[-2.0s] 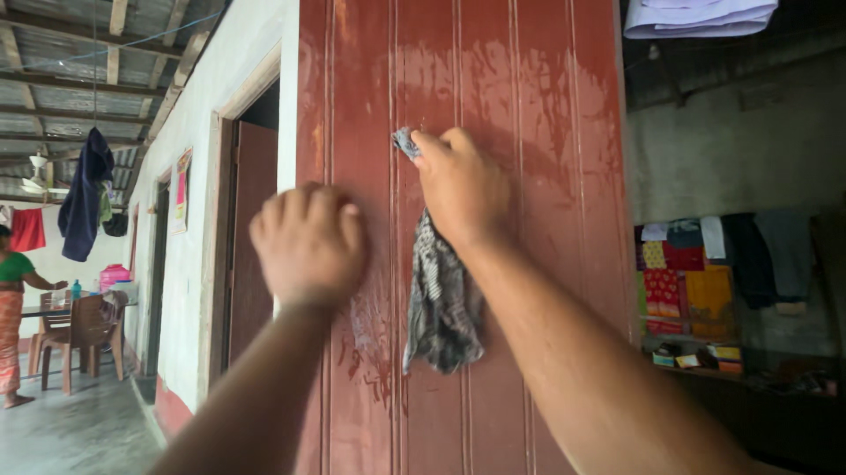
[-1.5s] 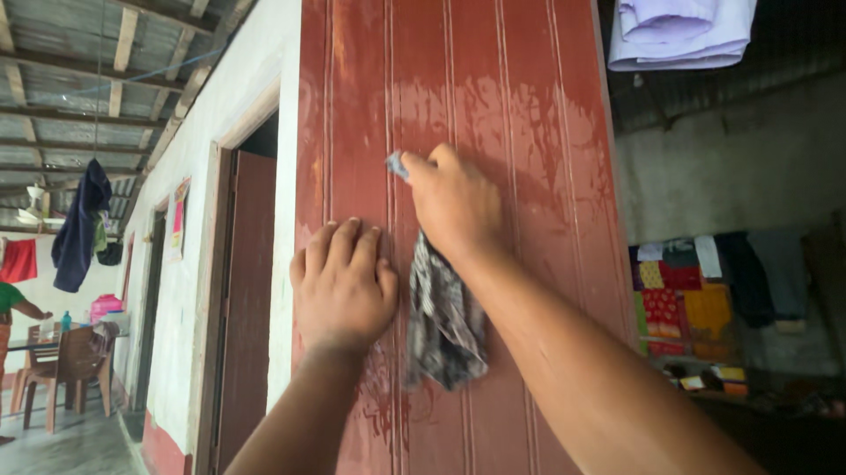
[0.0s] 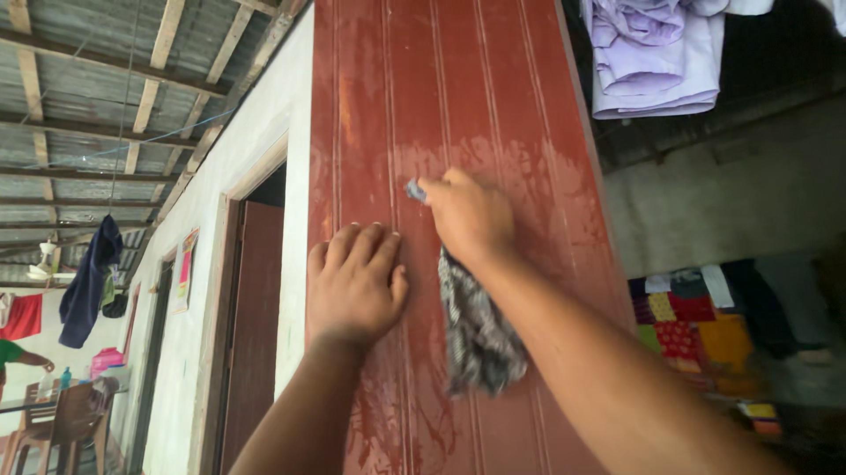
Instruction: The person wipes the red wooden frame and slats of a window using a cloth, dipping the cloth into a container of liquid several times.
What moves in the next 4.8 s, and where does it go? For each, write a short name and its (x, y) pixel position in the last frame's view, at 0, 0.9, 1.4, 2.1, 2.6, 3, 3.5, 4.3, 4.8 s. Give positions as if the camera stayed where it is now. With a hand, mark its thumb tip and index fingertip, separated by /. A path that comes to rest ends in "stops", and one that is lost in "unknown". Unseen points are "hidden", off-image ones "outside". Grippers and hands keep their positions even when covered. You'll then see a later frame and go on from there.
grey checked cloth: (476, 310) (428, 266) (379, 245) (375, 299) (393, 328) (495, 336) (489, 326) (477, 304) (438, 274)
left hand: (400, 267)/(394, 233) (401, 269)/(395, 233) (369, 265)/(346, 230) (329, 259)/(316, 225) (334, 256)/(314, 226) (357, 263)/(348, 240) (437, 252)/(429, 224) (435, 262)/(425, 230) (438, 265)/(426, 245)
right hand: (434, 198)/(423, 185) (395, 152)/(386, 149) (329, 140)/(325, 136) (328, 198)/(318, 191) (360, 206)/(355, 202) (443, 221)/(430, 216) (451, 204)/(438, 195) (443, 196)/(411, 183) (356, 173)/(365, 169)

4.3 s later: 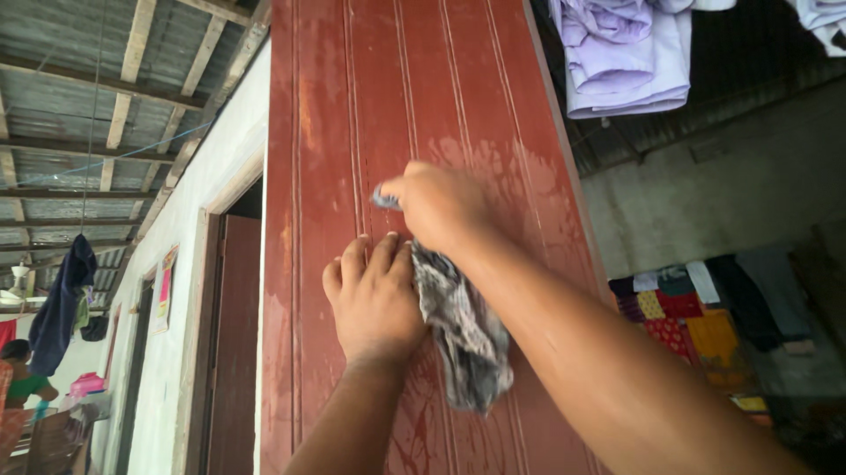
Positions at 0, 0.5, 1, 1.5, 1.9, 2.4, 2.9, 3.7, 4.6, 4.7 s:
grey checked cloth: (460, 317) (419, 287) (494, 281) (500, 299) (485, 273) (524, 283) (521, 271) (545, 248) (560, 263) (561, 267)
left hand: (415, 276)/(403, 242) (418, 279)/(405, 259) (411, 272)/(398, 240) (459, 276)/(449, 265) (451, 264)/(422, 217) (455, 263)/(425, 218) (452, 263)/(425, 218) (459, 261)/(433, 217) (515, 261)/(502, 225) (514, 263)/(501, 226)
right hand: (421, 207)/(387, 194) (328, 186)/(338, 182) (461, 153)/(457, 149) (457, 176)/(444, 171) (439, 151)/(422, 148) (474, 164)/(460, 155) (487, 152)/(474, 143) (523, 133)/(515, 119) (536, 152)/(525, 136) (535, 152)/(525, 135)

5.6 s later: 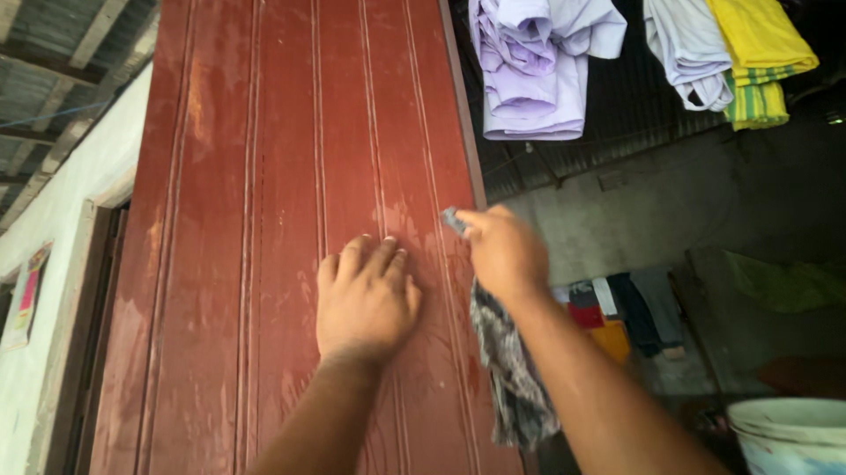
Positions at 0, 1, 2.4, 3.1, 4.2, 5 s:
grey checked cloth: (509, 356) (487, 374) (431, 352) (430, 385) (415, 391) (382, 450)
left hand: (409, 282)/(397, 249) (398, 320)/(388, 287) (384, 320)/(368, 283) (362, 348)/(347, 308) (358, 362)/(348, 321) (325, 384)/(318, 349)
right hand: (470, 229)/(461, 215) (447, 246)/(427, 235) (398, 219)/(386, 210) (393, 245)/(378, 236) (355, 257)/(346, 257) (326, 299)/(308, 293)

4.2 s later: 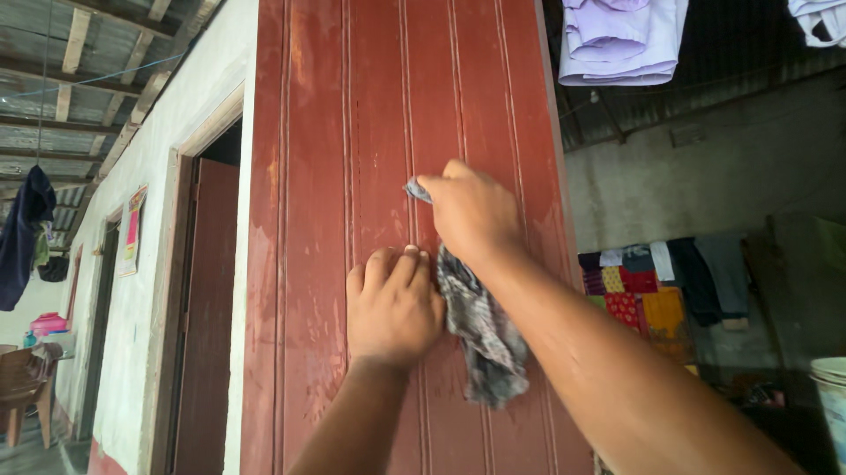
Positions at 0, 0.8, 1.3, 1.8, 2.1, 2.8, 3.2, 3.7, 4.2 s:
grey checked cloth: (478, 319) (449, 363) (439, 373) (404, 385) (387, 365) (339, 417) (337, 366) (329, 375) (341, 458)
left hand: (428, 288)/(420, 251) (400, 303)/(394, 273) (397, 311)/(393, 287) (318, 328)/(318, 288) (283, 333)/(274, 290) (260, 328)/(266, 340) stops
right hand: (429, 192)/(419, 192) (403, 228)/(386, 222) (370, 241)/(364, 237) (358, 253)/(332, 244) (337, 242)/(314, 231) (294, 283)/(281, 275) (280, 239)/(273, 233) (265, 243)/(258, 239) (270, 328)/(263, 312)

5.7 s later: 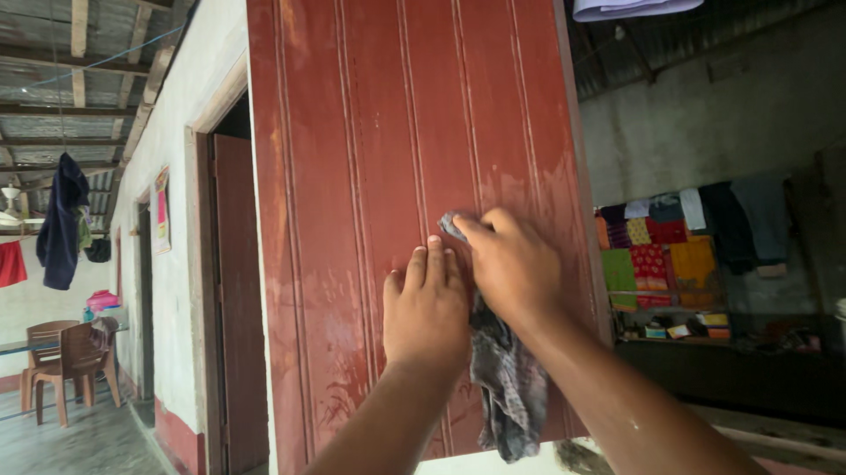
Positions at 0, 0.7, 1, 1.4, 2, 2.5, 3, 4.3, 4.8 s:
grey checked cloth: (508, 367) (548, 351) (549, 334) (538, 302) (576, 341) (590, 311) (576, 271) (596, 262) (614, 372)
left hand: (451, 300)/(446, 248) (481, 285)/(485, 234) (479, 296)/(485, 244) (488, 288)/(484, 242) (487, 298)/(495, 244) (523, 268)/(528, 227) (532, 267)/(529, 238) (531, 268)/(536, 220) (530, 295)/(530, 233)
right hand: (474, 237)/(460, 220) (510, 223)/(500, 206) (523, 212)/(511, 193) (507, 178)/(493, 167) (543, 213)/(530, 198) (551, 183)/(539, 174) (535, 146)/(523, 140) (573, 142)/(559, 130) (577, 245)/(560, 229)

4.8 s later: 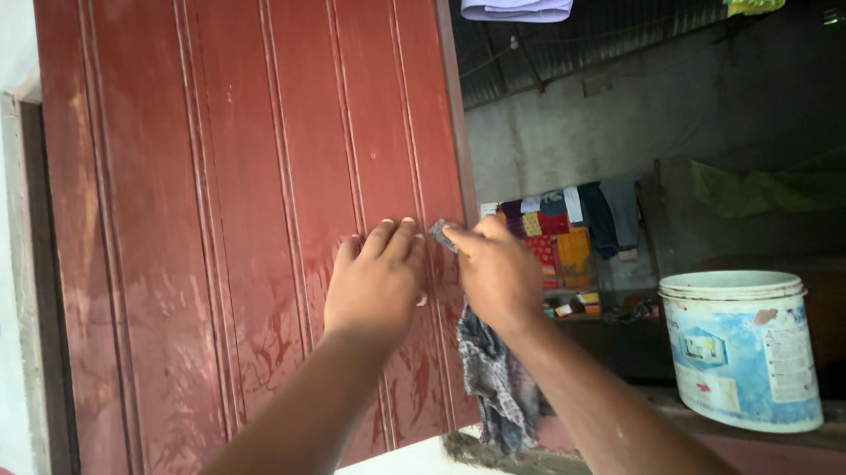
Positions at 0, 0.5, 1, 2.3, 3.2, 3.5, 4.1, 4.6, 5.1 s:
grey checked cloth: (497, 369) (497, 389) (489, 402) (757, 351) (828, 343) (810, 354) (826, 374) (837, 352) (843, 346)
left hand: (416, 297)/(415, 230) (417, 313)/(416, 264) (422, 323)/(424, 278) (728, 270)/(706, 228) (718, 285)/(663, 242) (720, 295)/(693, 295) (717, 306)/(694, 314) (731, 282)/(717, 288) (769, 282)/(742, 254)
right hand: (460, 243)/(444, 226) (456, 262)/(442, 248) (451, 266)/(436, 250) (754, 215)/(759, 196) (755, 305)/(719, 281) (732, 308)/(712, 287) (728, 307)/(717, 291) (749, 300)/(738, 292) (741, 233)/(731, 235)

